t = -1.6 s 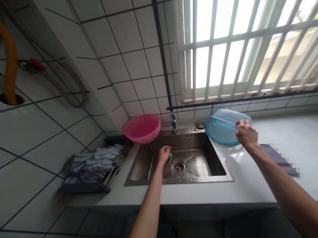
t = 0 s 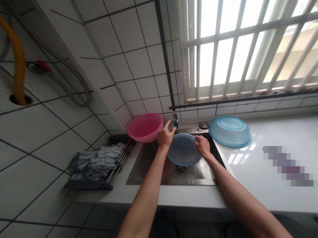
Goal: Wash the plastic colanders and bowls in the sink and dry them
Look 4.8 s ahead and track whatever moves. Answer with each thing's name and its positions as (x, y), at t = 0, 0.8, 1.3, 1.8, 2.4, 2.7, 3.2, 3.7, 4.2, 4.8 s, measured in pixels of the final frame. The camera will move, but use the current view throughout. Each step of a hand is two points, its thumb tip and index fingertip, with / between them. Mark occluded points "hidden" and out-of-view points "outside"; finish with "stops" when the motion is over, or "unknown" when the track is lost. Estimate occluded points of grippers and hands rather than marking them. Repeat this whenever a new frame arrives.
light blue plastic colander: (183, 149) (185, 153) (185, 153) (191, 146) (183, 158) (183, 158) (183, 155) (181, 155) (181, 159) (181, 156)
green scouring sponge: (170, 129) (166, 144) (171, 164) (176, 162) (198, 138) (198, 142) (194, 141) (195, 144) (188, 146) (189, 145)
left hand: (175, 128)/(169, 122) (173, 142)/(168, 137) (174, 149)/(174, 153) (179, 151)/(179, 155) (169, 153)/(171, 153) (170, 153)/(172, 153) (172, 150)/(170, 144) (171, 148)/(173, 142) (172, 150)/(174, 143) (175, 151)/(174, 141)
right hand: (195, 140)/(193, 137) (196, 141)/(193, 138) (189, 140)/(186, 137) (178, 165)/(179, 164) (195, 140)/(195, 138) (195, 146)/(197, 143) (191, 144)/(192, 143) (193, 147)/(193, 145) (187, 147)/(185, 145) (189, 146)/(187, 145)

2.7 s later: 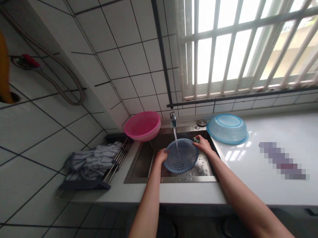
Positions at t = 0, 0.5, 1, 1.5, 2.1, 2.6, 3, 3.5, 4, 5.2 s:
green scouring sponge: (196, 140) (192, 138) (193, 142) (186, 144) (187, 142) (192, 140) (187, 142) (192, 140) (190, 142) (191, 140)
left hand: (168, 151)/(170, 151) (169, 148)/(167, 142) (169, 146)/(171, 140) (170, 148)/(171, 142) (173, 149)/(172, 140) (171, 148)/(171, 140) (173, 150)/(171, 140) (170, 149)/(169, 142) (168, 146)/(170, 141) (167, 132)/(166, 124)
right hand: (193, 144)/(195, 141) (189, 142)/(190, 141) (191, 145)/(191, 143) (185, 145)/(183, 143) (187, 144)/(185, 143) (189, 144)/(190, 143) (185, 145)/(184, 144) (190, 143)/(191, 142) (186, 146)/(187, 143) (187, 141)/(190, 142)

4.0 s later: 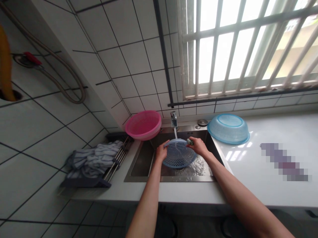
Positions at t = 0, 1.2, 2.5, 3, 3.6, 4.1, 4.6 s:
green scouring sponge: (190, 142) (191, 139) (193, 136) (192, 135) (190, 136) (187, 150) (188, 143)
left hand: (168, 145)/(170, 141) (167, 132)/(166, 123) (175, 145)/(173, 135) (171, 145)/(170, 137) stops
right hand: (187, 145)/(188, 143) (187, 141)/(190, 141) (188, 138)/(191, 138) (188, 138)/(187, 137) (187, 132)/(190, 142) (183, 146)/(186, 154) (187, 136)/(186, 139)

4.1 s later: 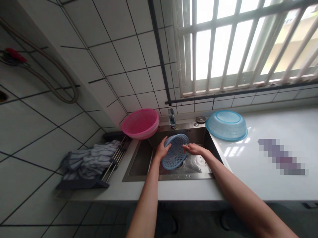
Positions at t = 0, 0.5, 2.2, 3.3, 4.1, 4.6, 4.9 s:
light blue plastic colander: (174, 151) (175, 152) (184, 147) (193, 149) (189, 147) (191, 149) (191, 149)
green scouring sponge: (185, 148) (186, 142) hidden (182, 137) (173, 148) (178, 139) (174, 146)
left hand: (170, 144)/(168, 137) (171, 145)/(168, 137) (171, 138)/(173, 138) (177, 143)/(177, 141) (171, 139)/(178, 140) (174, 140)/(178, 137) (173, 140)/(178, 140)
right hand: (181, 145)/(185, 152) (185, 135)/(184, 137) unknown

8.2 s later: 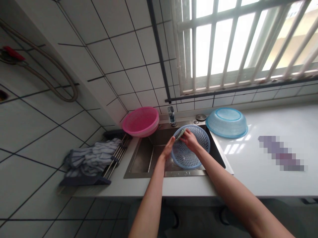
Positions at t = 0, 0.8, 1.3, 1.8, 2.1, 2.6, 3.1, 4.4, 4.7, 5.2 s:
light blue plastic colander: (191, 147) (191, 147) (191, 147) (187, 141) (191, 146) (192, 148) (192, 147) (191, 146) stops
green scouring sponge: (180, 135) (180, 137) (185, 135) (175, 146) (174, 142) (180, 138) (182, 135) (178, 141) (175, 141) (173, 147)
right hand: (181, 131)/(182, 132) (179, 136)/(180, 138) (183, 133)/(182, 135) (173, 142)/(173, 142) (174, 142)/(176, 144) (177, 136)/(178, 137) (182, 131)/(182, 133) (176, 139)/(176, 140) (174, 138)/(174, 140) (172, 143)/(172, 144)

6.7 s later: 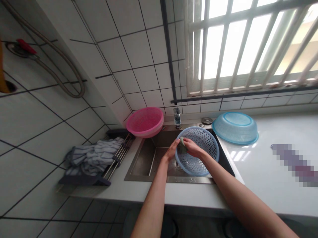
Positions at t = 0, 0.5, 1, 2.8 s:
green scouring sponge: (182, 146) (186, 140) (177, 151) (180, 148)
right hand: (180, 142)/(180, 143) (186, 134)/(186, 136) (176, 147)/(178, 150) (182, 148)/(181, 150)

